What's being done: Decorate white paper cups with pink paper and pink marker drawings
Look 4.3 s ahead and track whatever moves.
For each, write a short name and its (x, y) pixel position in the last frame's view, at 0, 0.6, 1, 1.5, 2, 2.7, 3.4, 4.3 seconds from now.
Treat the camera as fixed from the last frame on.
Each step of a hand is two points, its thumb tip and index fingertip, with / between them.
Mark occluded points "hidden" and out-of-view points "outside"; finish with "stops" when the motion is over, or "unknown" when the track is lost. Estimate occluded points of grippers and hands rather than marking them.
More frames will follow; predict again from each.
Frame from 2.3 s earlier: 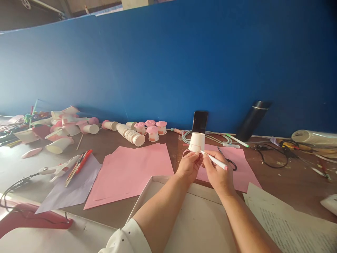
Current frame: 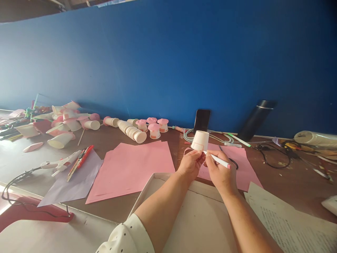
white marker with pink end: (217, 159) (225, 160) (222, 159) stops
right hand: (208, 154)/(207, 153) (213, 151)/(215, 149) (212, 152)/(213, 150) (211, 152)/(211, 150) (212, 152)/(212, 150) (210, 152)/(211, 152) stops

